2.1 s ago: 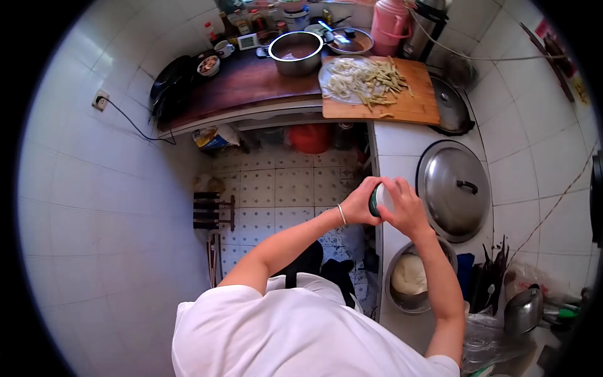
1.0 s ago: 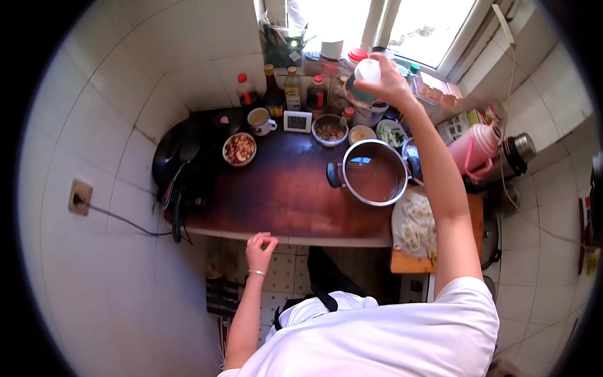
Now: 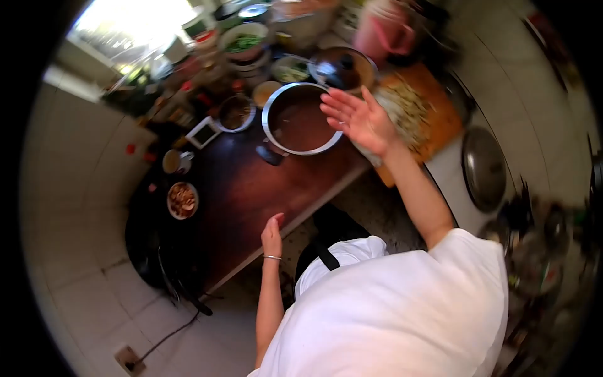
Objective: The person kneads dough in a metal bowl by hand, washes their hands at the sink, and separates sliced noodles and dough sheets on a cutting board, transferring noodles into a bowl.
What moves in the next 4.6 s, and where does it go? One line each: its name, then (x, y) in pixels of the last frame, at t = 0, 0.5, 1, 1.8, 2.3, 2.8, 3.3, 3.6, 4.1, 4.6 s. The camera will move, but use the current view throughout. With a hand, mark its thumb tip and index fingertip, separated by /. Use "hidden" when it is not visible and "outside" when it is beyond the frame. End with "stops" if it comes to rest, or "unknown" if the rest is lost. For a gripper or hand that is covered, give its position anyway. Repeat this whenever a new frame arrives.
left hand: (272, 218)/(280, 214) (377, 247)/(379, 238) (451, 252)/(452, 247) (517, 277)/(522, 271) (514, 283)/(520, 277) (515, 285)/(520, 275) (514, 285)/(519, 276) (510, 289)/(518, 281) stops
right hand: (367, 87)/(331, 93) (488, 258)/(483, 251) (540, 291)/(536, 293) (530, 272)/(527, 251) (531, 270)/(529, 250) (529, 269)/(527, 252) (529, 274)/(528, 255) (526, 274)/(526, 257) stops

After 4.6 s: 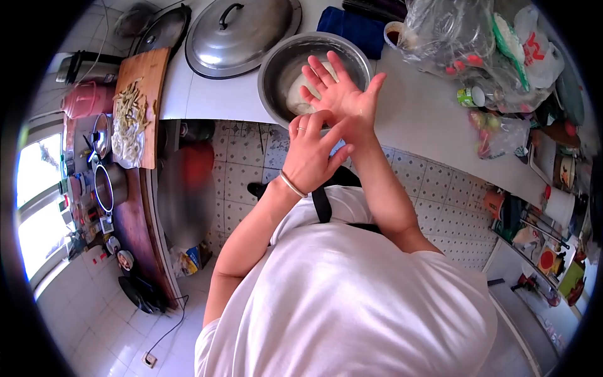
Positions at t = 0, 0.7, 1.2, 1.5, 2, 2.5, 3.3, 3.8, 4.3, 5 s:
left hand: (348, 148)/(350, 122) (342, 134)/(337, 102) (352, 144)/(350, 112) (332, 107)/(323, 83) (312, 82)/(309, 73) (345, 102)/(344, 81) (354, 104)/(354, 87) (316, 116)/(309, 108) (346, 109)/(345, 98) (338, 112)/(337, 106)

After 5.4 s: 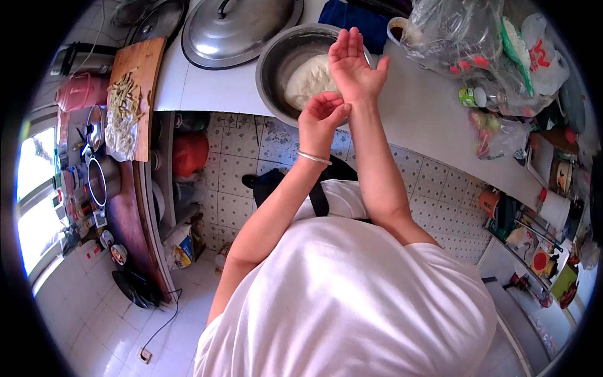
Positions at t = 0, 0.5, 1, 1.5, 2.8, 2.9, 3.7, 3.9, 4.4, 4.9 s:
left hand: (347, 106)/(338, 96) (354, 103)/(344, 85) (331, 92)/(319, 78) (289, 69)/(291, 62) (263, 110)/(265, 101) (266, 116)/(269, 106) (305, 91)/(307, 80) (305, 89)/(309, 78) (309, 88)/(317, 82) (311, 88)/(322, 83)
right hand: (389, 57)/(359, 35) (371, 37)/(346, 32) (356, 51)/(353, 48) (348, 69)/(347, 62) (336, 40)/(328, 43) (333, 44)/(324, 47) (336, 69)/(322, 66) (337, 76)/(316, 67) (346, 79)/(321, 70) (360, 81)/(342, 62)

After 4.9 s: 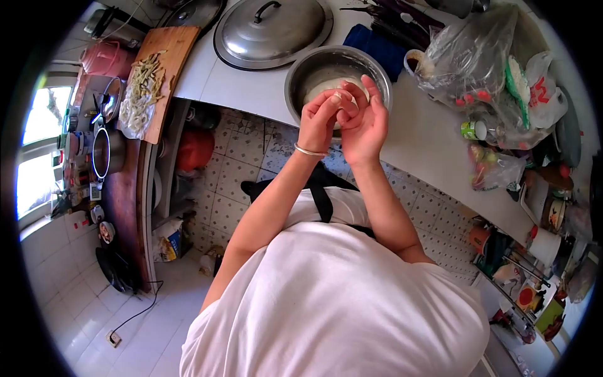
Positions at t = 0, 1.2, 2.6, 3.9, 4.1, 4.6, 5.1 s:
left hand: (336, 97)/(346, 94) (333, 88)/(342, 83) (336, 95)/(340, 82) (314, 78)/(323, 77) (334, 98)/(337, 88) (323, 86)/(327, 80) (356, 86)/(361, 82)
right hand: (379, 97)/(366, 80) (389, 100)/(362, 73) (412, 88)/(371, 64) (408, 87)/(388, 77) (409, 88)/(391, 79) (400, 90)/(378, 83) (387, 89)/(361, 85)

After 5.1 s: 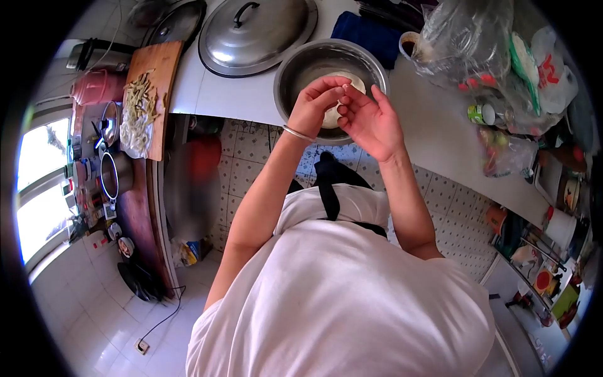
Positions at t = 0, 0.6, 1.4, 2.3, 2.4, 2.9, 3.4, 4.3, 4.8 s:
white plastic faucet handle: hidden hidden hidden hidden hidden hidden hidden (585, 177) (580, 165)
left hand: (340, 89)/(347, 83) (331, 90)/(336, 83) (321, 79)/(324, 78) (308, 68)/(306, 65) (302, 63)/(307, 65) (368, 133)/(366, 138) (500, 214)/(496, 217) (583, 189)/(586, 185) (579, 179)/(579, 174)
right hand: (376, 87)/(346, 87) (361, 87)/(338, 88) (362, 82)/(334, 83) (378, 80)/(363, 67) (382, 81)/(365, 66) (397, 159)/(396, 160) (513, 249)/(510, 245) (567, 200)/(564, 198) (564, 163)/(563, 162)

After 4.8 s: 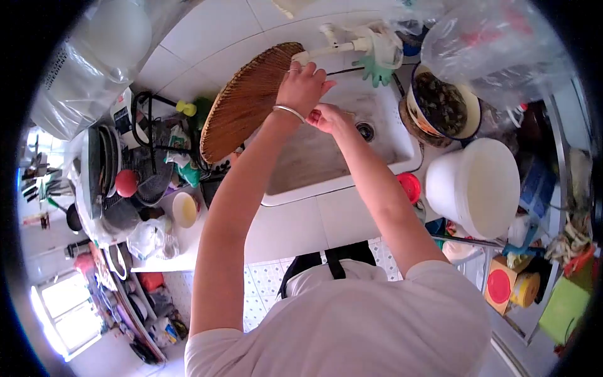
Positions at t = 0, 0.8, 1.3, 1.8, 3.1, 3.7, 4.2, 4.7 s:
white plastic faucet handle: (301, 64) (311, 80) stops
left hand: (331, 84)/(318, 77) (300, 96)/(309, 96) (297, 102)/(311, 99) (293, 97)/(302, 93) (315, 130)/(319, 132) (301, 151)/(303, 143) (312, 193)/(288, 166) (300, 195)/(296, 175)
right hand: (309, 102)/(306, 103) (311, 102)/(307, 98) (298, 109)/(301, 106) (302, 96)/(301, 95) (310, 139)/(304, 141) (303, 146)/(312, 139) (305, 153)/(300, 138) (325, 166)/(322, 148)

